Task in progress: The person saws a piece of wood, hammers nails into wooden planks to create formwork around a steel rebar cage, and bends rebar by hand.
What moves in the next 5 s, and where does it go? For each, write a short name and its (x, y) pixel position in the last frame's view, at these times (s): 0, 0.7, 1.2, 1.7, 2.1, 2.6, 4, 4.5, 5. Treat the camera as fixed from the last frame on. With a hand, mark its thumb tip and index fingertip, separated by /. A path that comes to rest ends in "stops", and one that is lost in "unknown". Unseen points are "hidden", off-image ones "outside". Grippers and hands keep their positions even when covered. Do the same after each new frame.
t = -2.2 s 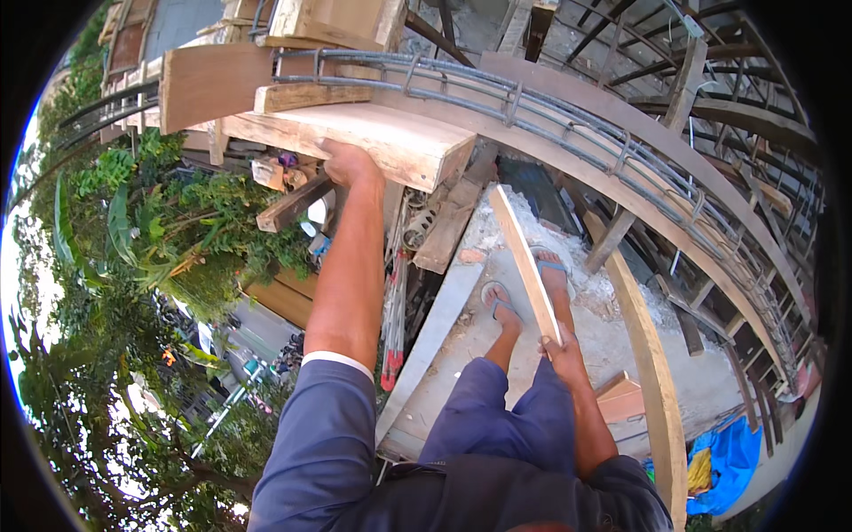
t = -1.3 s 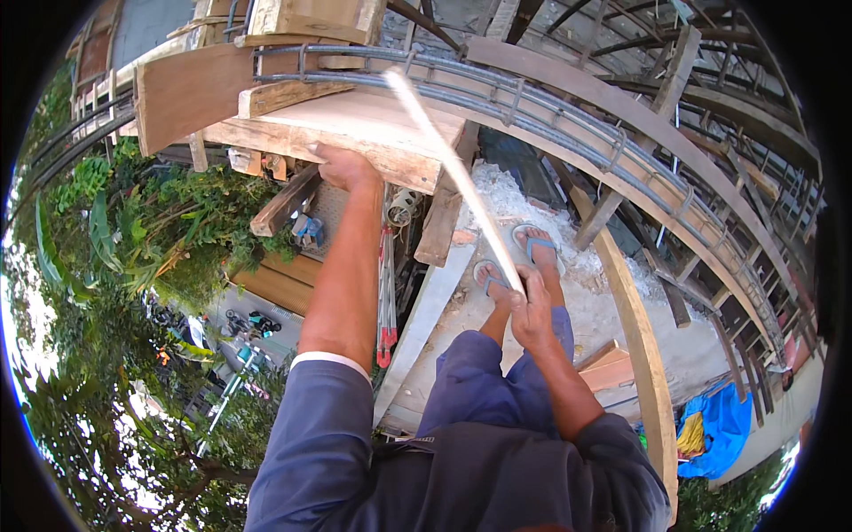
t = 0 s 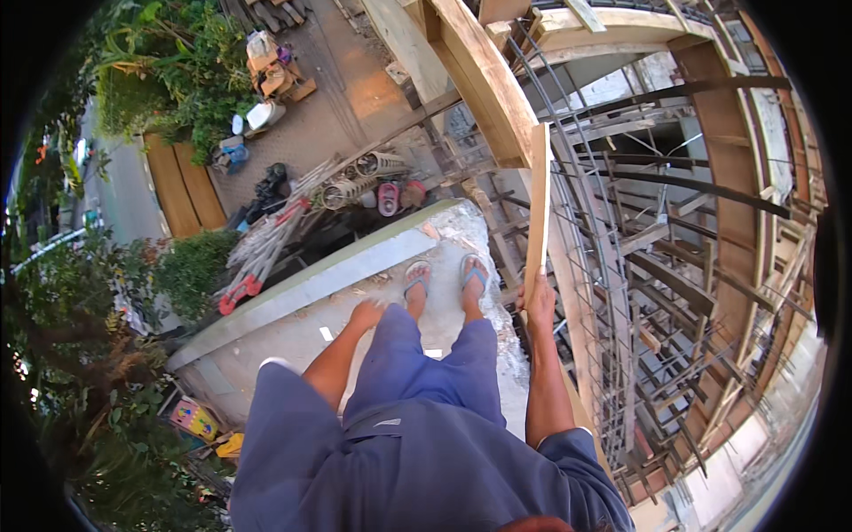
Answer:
light wooden strip: (538, 213) (364, 353) (365, 380) (340, 429) (311, 443) (302, 428) (309, 430) (292, 421) (310, 424)
hand saw with orange handle: hidden (289, 429) (289, 429) (289, 429) (289, 429) (289, 429) (290, 427) (278, 404) (273, 414)
left hand: (390, 306)/(381, 298) (390, 356)/(398, 352) (367, 378)/(377, 374) (338, 429)/(345, 426) (323, 447)/(321, 454) (308, 430)/(312, 435) (314, 437)/(324, 438) (295, 428)/(299, 428) (319, 434)/(322, 430)
right hand: (542, 269)/(523, 280) (420, 360)/(442, 375) (404, 365)/(424, 368) (325, 352)/(337, 343) (292, 349)/(300, 340) (250, 367)/(250, 361) (290, 404)/(289, 409) (274, 385)/(271, 381) (261, 410)/(259, 406)

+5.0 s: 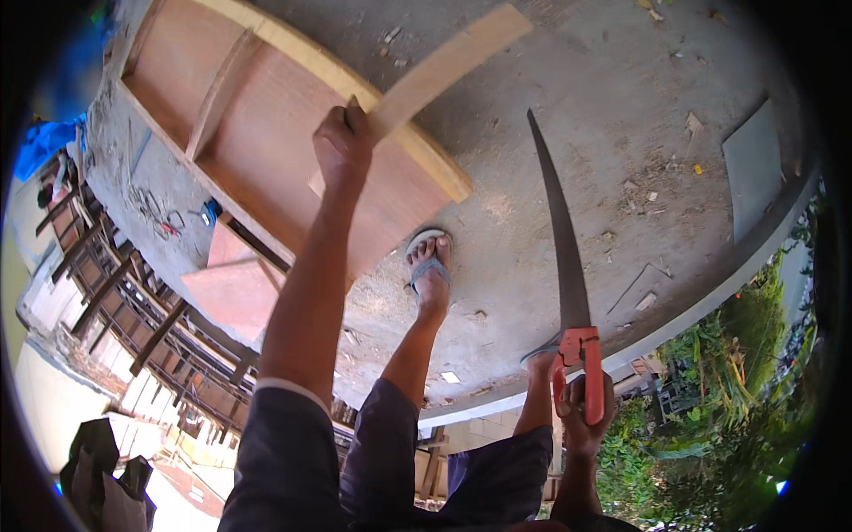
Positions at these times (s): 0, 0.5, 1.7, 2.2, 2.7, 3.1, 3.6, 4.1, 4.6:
light wooden strip: (415, 90) (412, 87) (399, 100) (399, 101) (399, 99) (399, 100) (402, 101) (400, 95) (409, 93)
hand saw with orange handle: (570, 273) (452, 205) (453, 181) (458, 184) (466, 169) (467, 177) (464, 165) (434, 117) (419, 74)
left hand: (355, 99)/(354, 122) (359, 93)/(358, 114) (358, 92)/(356, 114) (360, 95)/(359, 118) (365, 95)/(361, 118) (360, 93)/(357, 115) (368, 95)/(363, 119) (369, 87)/(363, 112) (376, 86)/(369, 107)
right hand: (563, 401)/(582, 384) (502, 278)/(519, 273) (506, 265)/(513, 261) (516, 270)/(523, 265) (513, 254)/(520, 256) (517, 260)/(518, 251) (513, 254)/(516, 244) (479, 189)/(483, 185) (463, 139)/(468, 139)

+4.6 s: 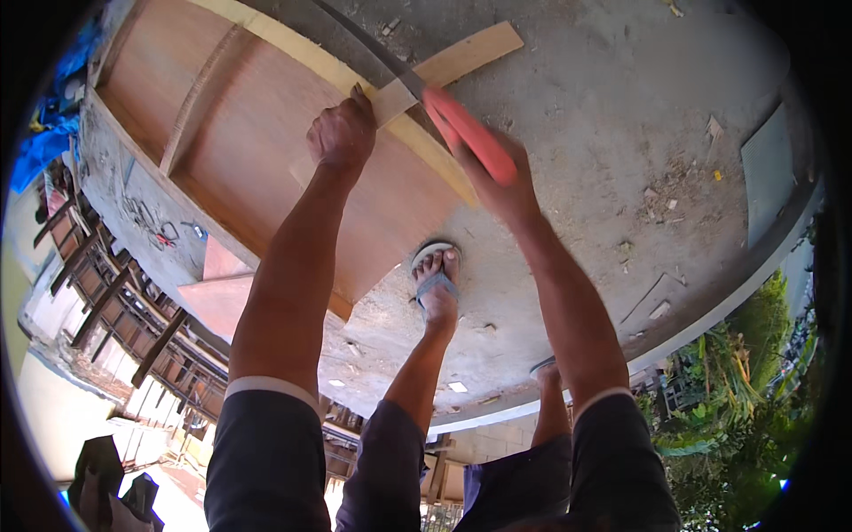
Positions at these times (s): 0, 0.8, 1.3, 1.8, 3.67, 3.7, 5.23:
light wooden strip: (397, 96) (378, 104) (358, 124) (455, 44) (296, 465) (295, 466) (160, 365)
short wooden offcut: hidden hidden (457, 64) (457, 109) (291, 467) (290, 468) (157, 369)
hand saw with orange handle: (403, 73) (454, 154) (568, 252) (588, 340) (426, 477) (413, 474) (41, 236)
left hand: (359, 90)/(353, 114) (342, 103)/(340, 131) (348, 97)/(341, 126) (478, 69)/(438, 49) (294, 460)/(300, 461) (292, 460)/(298, 461) (148, 356)/(169, 366)
right hand: (461, 145)/(466, 145) (499, 226)/(501, 218) (591, 384)/(593, 385) (580, 447)/(582, 449) outside outside (31, 277)/(29, 281)

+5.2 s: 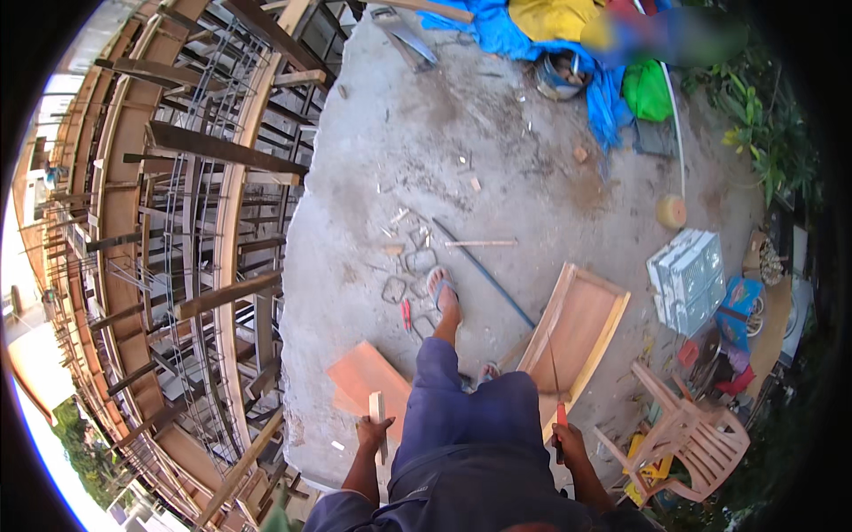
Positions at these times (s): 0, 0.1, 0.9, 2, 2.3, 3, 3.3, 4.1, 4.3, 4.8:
light wooden strip: (379, 420) (376, 398) (317, 263) (283, 92) (287, 4) outside outside outside outside outside
short wooden offcut: (374, 420) (370, 398) (311, 268) (277, 100) (281, 10) outside outside outside outside outside
hand saw with orange handle: (556, 388) (558, 383) (539, 276) outside outside outside outside outside outside outside
left hand: (392, 418)/(372, 419) (391, 396)/(372, 400) (332, 249)/(322, 265) (292, 78)/(282, 97) outside/(285, 11) outside outside outside outside outside
right hand: (554, 426)/(555, 435) (555, 420)/(555, 429) (543, 294)/(545, 311) outside outside outside outside outside outside outside

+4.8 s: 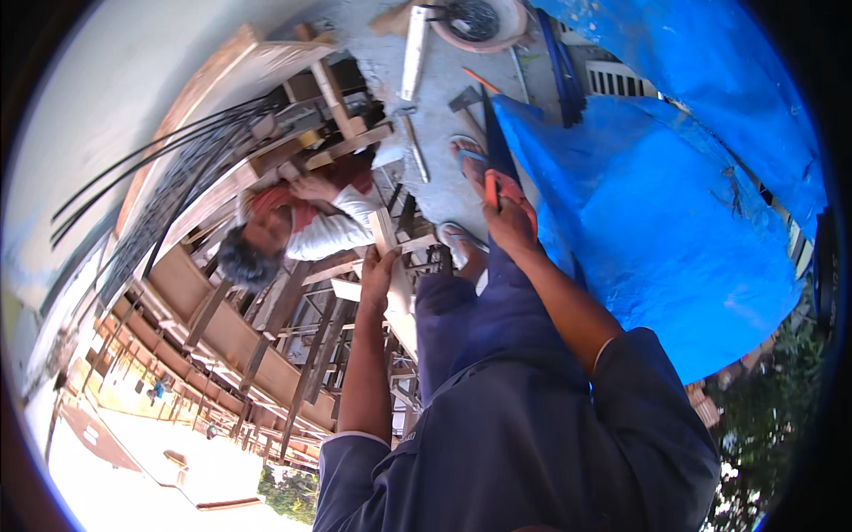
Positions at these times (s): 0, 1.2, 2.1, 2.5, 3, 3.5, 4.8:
light wooden strip: (386, 246) (445, 386) (385, 116) (372, 101) (340, 87) (327, 84) (325, 86)
short wooden offcut: (379, 249) (441, 393) (382, 132) (356, 68) (423, 104) stops
hand saw with orange handle: (497, 149) (463, 72) stops
left hand: (397, 252)/(397, 245) (449, 416)/(454, 398) (384, 121)/(390, 120) (374, 90)/(375, 89) (359, 101)/(336, 105) (345, 96)/(333, 104) (343, 100)/(329, 107)
right hand: (486, 203)/(496, 206) (519, 339)/(520, 323) (397, 141)/(397, 129) (387, 102)/(390, 102) (347, 83)/(345, 85) (331, 81)/(330, 85) (315, 82)/(326, 68)

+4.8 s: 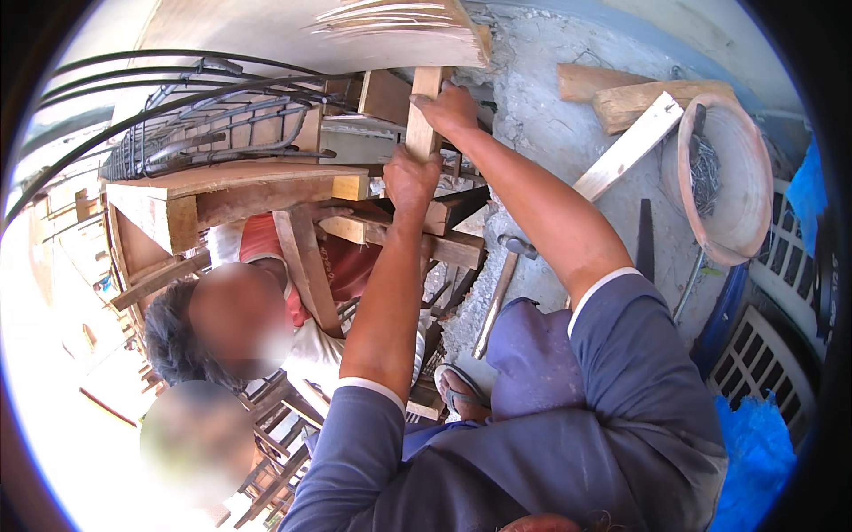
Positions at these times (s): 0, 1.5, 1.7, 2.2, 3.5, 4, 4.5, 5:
light wooden strip: (423, 117) (421, 142) stops
rectangular plywood piece: (310, 396) (310, 396) (310, 396) (310, 396) (366, 421) (329, 438) outside (102, 347)
left hand: (436, 157)/(409, 154) (460, 241)/(424, 213) (483, 319)/(461, 292) (468, 363)/(459, 345) (407, 448)/(399, 456) (375, 471)/(382, 474) outside (281, 481)/(280, 468)
right hand: (411, 102)/(440, 92) (714, 165)/(715, 170) (723, 164)/(724, 162) (719, 172)/(721, 170) (713, 155)/(716, 154) (706, 171)/(708, 168) (722, 134)/(722, 129) unknown

